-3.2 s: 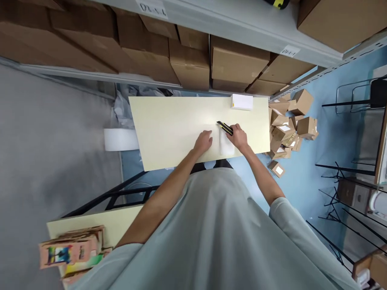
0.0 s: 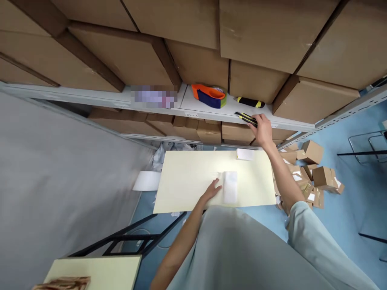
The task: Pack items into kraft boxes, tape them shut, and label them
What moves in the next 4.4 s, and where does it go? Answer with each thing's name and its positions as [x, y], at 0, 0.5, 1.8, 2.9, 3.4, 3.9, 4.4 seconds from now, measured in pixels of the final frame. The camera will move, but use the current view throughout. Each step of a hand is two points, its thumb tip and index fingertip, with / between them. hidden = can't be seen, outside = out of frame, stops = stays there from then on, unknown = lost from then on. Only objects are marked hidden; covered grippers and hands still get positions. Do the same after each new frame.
black and yellow utility knife: [248, 119] [252, 110] stops
white bubble wrap pouch: [230, 187] [230, 187] [240, 185] [198, 197] [166, 187] [160, 192] [167, 177]
right hand: [251, 123]/[252, 119] [249, 128]/[247, 122] [243, 186]/[244, 187] [197, 198]/[205, 191] [153, 210]/[160, 201] [159, 192]/[167, 190] [166, 177]/[173, 176]

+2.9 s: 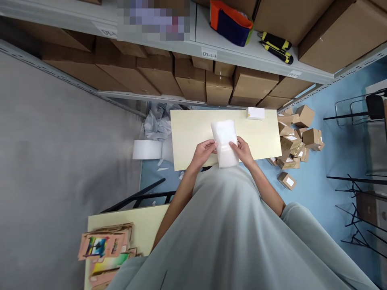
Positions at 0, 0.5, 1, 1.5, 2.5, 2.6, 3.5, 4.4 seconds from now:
white bubble wrap pouch: [226, 143] [193, 135] [185, 143] [183, 133] [183, 125] [177, 124] [185, 126] [185, 126]
left hand: [219, 143]/[218, 144] [193, 141]/[191, 143] [174, 147]/[171, 144] [174, 138]/[172, 131] [161, 141]/[160, 140] [146, 152]/[149, 153] outside outside
right hand: [229, 141]/[230, 139] [189, 153]/[191, 148] [187, 141]/[191, 141] [183, 130]/[188, 131] [182, 124]/[184, 120] [173, 130]/[175, 127] outside outside

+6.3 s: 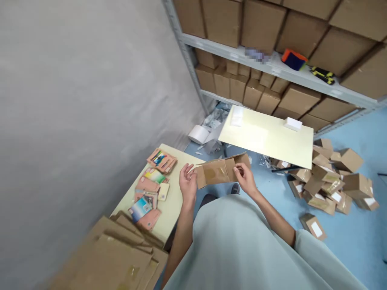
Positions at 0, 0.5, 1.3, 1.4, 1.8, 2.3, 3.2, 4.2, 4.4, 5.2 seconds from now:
small kraft cardboard box: [220, 171] [269, 143] [263, 129] [262, 130] [261, 131] [266, 134] [270, 132] [263, 126] [263, 131] [268, 141]
left hand: [195, 169]/[188, 164] [258, 142]/[256, 139] [254, 120]/[252, 122] [252, 122]/[250, 123] [252, 118]/[250, 121] [257, 123]/[256, 124] [265, 127]/[264, 121] [261, 114]/[259, 114] [259, 120]/[258, 120] [263, 132]/[263, 131]
right hand: [234, 168]/[233, 170] [284, 137]/[281, 140] [258, 124]/[255, 123] [269, 121]/[268, 120] [281, 129]/[281, 133] [286, 133]/[285, 135] [286, 135]/[284, 134] [281, 124]/[280, 124] [280, 127]/[279, 128] [283, 139]/[282, 139]

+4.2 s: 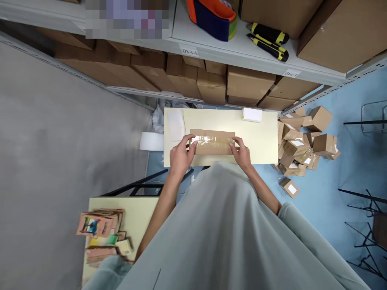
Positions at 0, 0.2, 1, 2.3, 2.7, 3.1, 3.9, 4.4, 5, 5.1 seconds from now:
small kraft cardboard box: [213, 142] [217, 144] [228, 151] [228, 144] [229, 144] [230, 145] [225, 144] [230, 142] stops
orange and blue tape dispenser: [212, 17] [212, 17] [212, 17] [212, 17] [206, 10] [205, 10] [238, 146] stops
left hand: [196, 142]/[195, 138] [201, 142]/[202, 140] [214, 152]/[215, 147] [215, 150]/[217, 143] unknown
right hand: [231, 144]/[231, 140] [233, 145]/[232, 141] [242, 153]/[242, 149] [247, 118]/[246, 109] [207, 24]/[215, 15] [201, 19]/[210, 24] [242, 146]/[240, 155] [238, 150]/[242, 150] [241, 151]/[243, 150] [241, 151]/[243, 150]

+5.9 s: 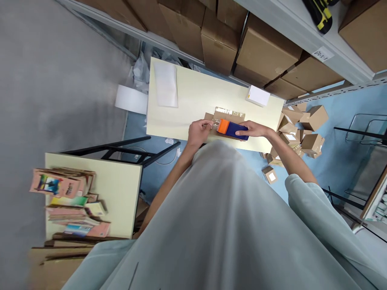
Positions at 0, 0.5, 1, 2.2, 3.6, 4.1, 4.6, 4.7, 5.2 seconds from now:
small kraft cardboard box: [225, 122] [225, 122] [224, 122] [232, 125] [235, 126] [232, 127] [228, 127] stops
orange and blue tape dispenser: [233, 130] [233, 128] [230, 129] [238, 132] [261, 130] [262, 83] outside outside outside
left hand: [211, 123]/[213, 124] [203, 121]/[205, 122] [214, 125]/[209, 118] [227, 136]/[221, 116] [229, 137]/[220, 118] [224, 132]/[224, 118] [204, 121]/[205, 110] [203, 122]/[200, 110] [204, 122]/[196, 110]
right hand: [236, 136]/[239, 136] [233, 135]/[239, 136] [227, 135]/[237, 137] [237, 136]/[242, 139] [257, 134]/[260, 134] [258, 90]/[266, 91] outside outside [259, 67]/[260, 61]

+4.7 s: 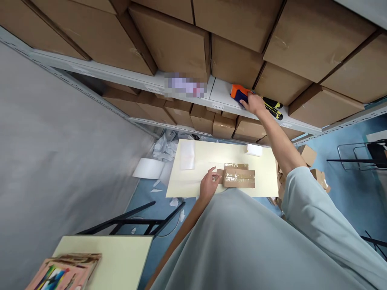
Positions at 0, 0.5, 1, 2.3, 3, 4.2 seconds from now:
right hand: [241, 101]/[248, 97] [252, 138]/[252, 133] [251, 177]/[252, 174] stops

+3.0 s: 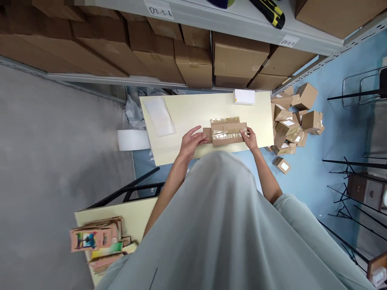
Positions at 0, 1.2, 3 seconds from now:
left hand: [206, 135]/[201, 127] [211, 135]/[204, 127] [218, 133]/[216, 133]

